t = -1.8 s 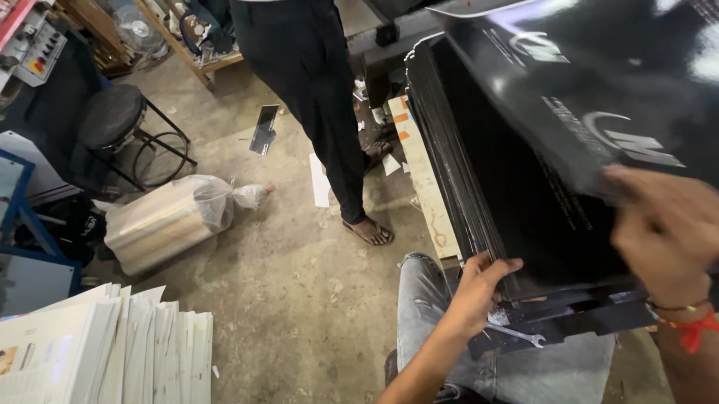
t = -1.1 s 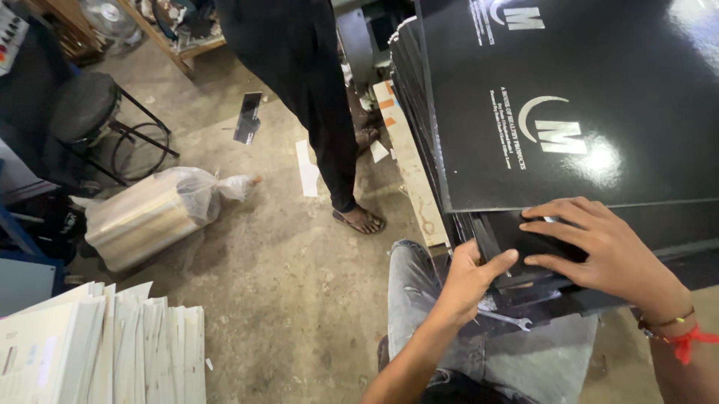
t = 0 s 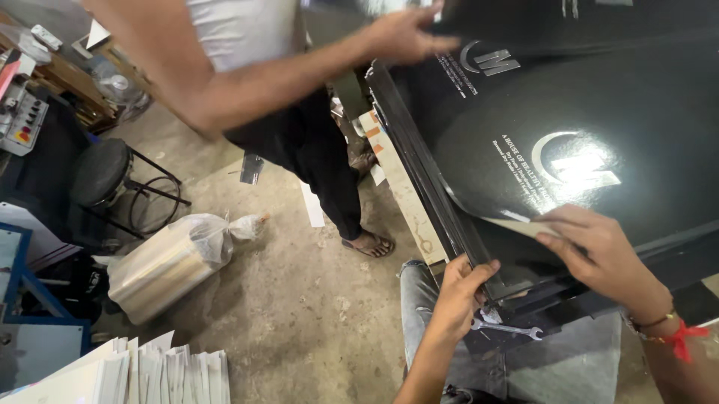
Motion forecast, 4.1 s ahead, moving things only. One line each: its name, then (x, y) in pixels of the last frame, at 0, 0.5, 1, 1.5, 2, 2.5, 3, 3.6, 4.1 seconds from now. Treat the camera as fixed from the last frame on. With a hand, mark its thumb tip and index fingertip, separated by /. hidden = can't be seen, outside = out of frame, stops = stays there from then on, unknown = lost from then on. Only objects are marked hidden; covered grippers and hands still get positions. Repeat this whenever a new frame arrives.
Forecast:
glossy black printed sheet: (584, 140) (582, 114) (595, 103) (595, 103) (595, 103) (595, 103) hidden hidden hidden
glossy black printed sheet: hidden (651, 235) (656, 224) (663, 226) (669, 211) (593, 126) (597, 117) (600, 106) (590, 104)
left hand: (497, 263)/(498, 262) (497, 265)/(498, 263) (502, 266)/(505, 257) (482, 246)/(503, 256) (477, 251)/(478, 257) (489, 262)/(489, 254) (491, 258)/(492, 249) (494, 255)/(496, 249) (498, 255)/(498, 246)
right hand: (541, 235)/(535, 221) (484, 238)/(469, 216) (524, 274)/(520, 248) (535, 272)/(530, 249) (536, 255)/(530, 240) (550, 213)/(545, 200) (525, 252)/(489, 238) (489, 245)/(469, 222) (532, 275)/(529, 249)

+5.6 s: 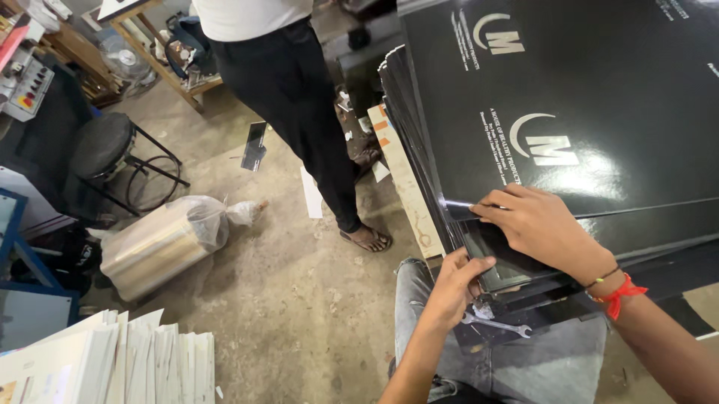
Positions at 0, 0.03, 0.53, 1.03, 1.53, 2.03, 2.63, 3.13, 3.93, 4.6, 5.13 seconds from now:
glossy black printed sheet: (652, 227) (652, 227) (647, 224) (653, 215) (650, 211) (587, 162) (577, 145) (598, 121) (598, 121) hidden hidden
glossy black printed sheet: hidden hidden hidden hidden hidden hidden (638, 233) (662, 213) (655, 202) (600, 109) (562, 134)
right hand: (498, 224)/(474, 209) (497, 224)/(474, 209) (516, 249)/(515, 229) (513, 275)/(519, 239) (520, 272)/(525, 235) (535, 236)/(547, 235) (478, 229)/(469, 213) (513, 269)/(517, 239) (534, 237)/(543, 226) (603, 176)/(602, 169) (476, 226)/(451, 207)

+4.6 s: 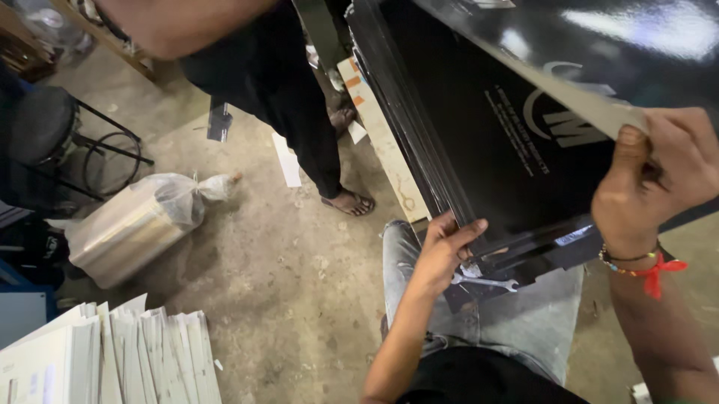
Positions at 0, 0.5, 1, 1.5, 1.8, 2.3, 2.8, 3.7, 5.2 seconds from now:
glossy black printed sheet: (607, 50) (564, 83) (565, 99) (565, 99) (565, 99) (565, 99) hidden hidden hidden
glossy black printed sheet: (517, 146) (517, 146) (635, 176) (652, 173) (648, 162) (586, 128) (598, 80) (563, 98) hidden
glossy black printed sheet: hidden hidden hidden hidden hidden hidden (496, 171) (642, 167) (586, 77)
left hand: (484, 225)/(485, 219) (483, 227)/(484, 222) (481, 220)/(484, 211) (464, 215)/(474, 224) (467, 215)/(474, 222) (467, 216)/(474, 221) (470, 217)/(477, 224) (485, 216)/(488, 215) (477, 216)/(481, 215)
right hand: (607, 129)/(607, 121) (467, 193)/(440, 174) (516, 242)/(504, 205) (522, 211)/(519, 199) (524, 214)/(524, 198) (526, 214)/(519, 194) (580, 140)/(548, 118) (513, 230)/(519, 200) (534, 220)/(531, 191)

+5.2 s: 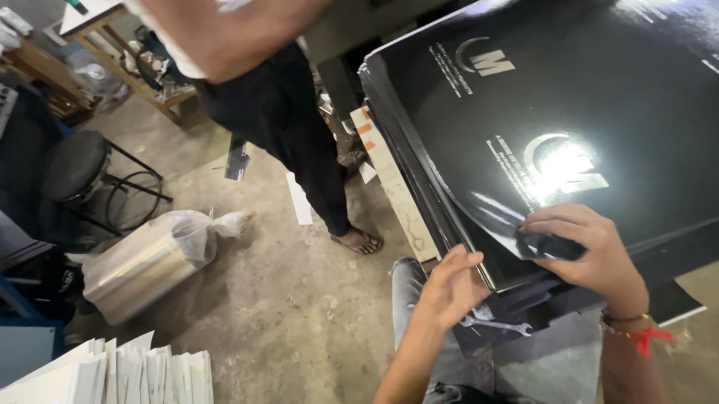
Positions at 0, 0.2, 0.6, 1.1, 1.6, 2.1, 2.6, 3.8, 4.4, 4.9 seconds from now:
glossy black printed sheet: (573, 123) (573, 126) (587, 83) (571, 103) (577, 107) (577, 107) hidden hidden hidden hidden
glossy black printed sheet: hidden hidden (516, 205) (516, 205) (649, 210) (593, 189) (576, 107) (572, 97) (572, 97) hidden
glossy black printed sheet: hidden hidden hidden hidden hidden hidden (515, 237) (650, 217) (645, 205) (572, 126)
left hand: (476, 253)/(480, 251) (481, 248)/(491, 247) (491, 256)/(492, 240) (502, 264)/(502, 249) (502, 258)/(498, 246) (480, 244)/(492, 245) (497, 264)/(495, 245) (493, 254)/(491, 239) (475, 250)/(484, 240) (480, 255)/(484, 242)
right hand: (532, 258)/(528, 229) (534, 256)/(530, 231) (590, 176)/(592, 170) (490, 231)/(476, 203) (534, 270)/(532, 236) (549, 238)/(550, 226) (591, 217)/(597, 225) (519, 279)/(519, 241) (525, 263)/(519, 243) (529, 241)/(517, 226)

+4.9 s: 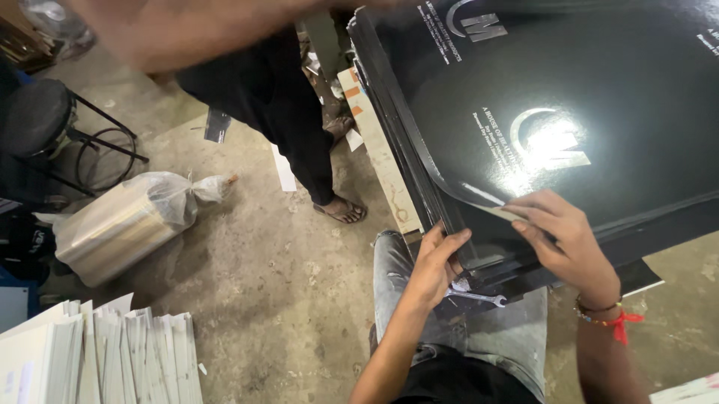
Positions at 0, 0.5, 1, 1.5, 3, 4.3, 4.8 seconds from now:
glossy black printed sheet: hidden (627, 221) (635, 213) (648, 198) (571, 105) (585, 57) (585, 57)
glossy black printed sheet: hidden hidden hidden hidden (498, 233) (643, 220) (631, 192)
left hand: (463, 235)/(468, 222) (466, 243)/(469, 227) (477, 245)/(478, 232) (482, 233)/(470, 213) (479, 249)/(478, 227) (485, 245)/(479, 226) (467, 233)/(473, 223)
right hand: (513, 223)/(503, 207) (472, 213)/(449, 197) (500, 235)/(506, 228) (498, 263)/(504, 237) (533, 222)/(530, 216) (511, 252)/(523, 231) (513, 241)/(524, 223)

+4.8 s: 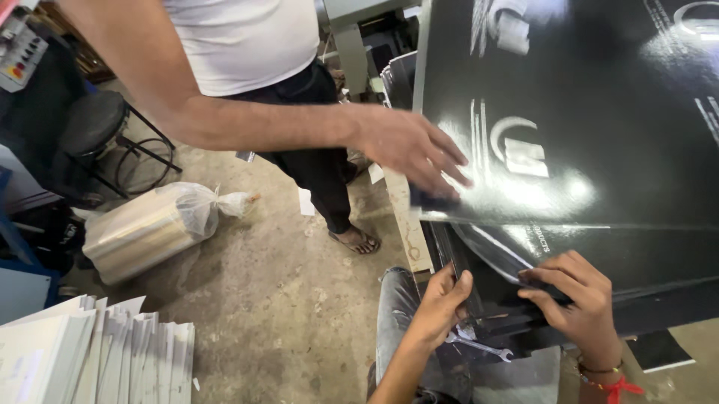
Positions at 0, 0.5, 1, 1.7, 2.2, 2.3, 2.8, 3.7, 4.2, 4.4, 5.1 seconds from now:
glossy black printed sheet: (640, 256) (614, 148) (634, 164) outside outside outside outside hidden hidden hidden hidden
glossy black printed sheet: hidden (511, 244) (511, 244) (670, 266) (654, 254) (653, 252) (632, 186) (590, 131) (598, 137) stops
glossy black printed sheet: hidden hidden hidden hidden hidden hidden hidden (623, 272) (633, 269) (642, 273) (643, 273)
left hand: (473, 274)/(480, 265) (483, 285)/(481, 264) (483, 285)/(477, 263) (476, 274)/(469, 255) (470, 269)/(471, 259) (473, 276)/(474, 259) (479, 280)/(477, 257) (480, 296)/(479, 270) (485, 281)/(479, 262) (486, 282)/(482, 269) (476, 289)/(479, 275)
right hand: (518, 289)/(531, 271) (586, 233)/(587, 229) (469, 261)/(462, 232) (491, 305)/(496, 268) (518, 265)/(521, 260) (520, 265)/(522, 259) (525, 270)/(527, 259) (474, 256)/(451, 232) (497, 306)/(502, 265) (504, 308)/(509, 268) (519, 287)/(515, 271)

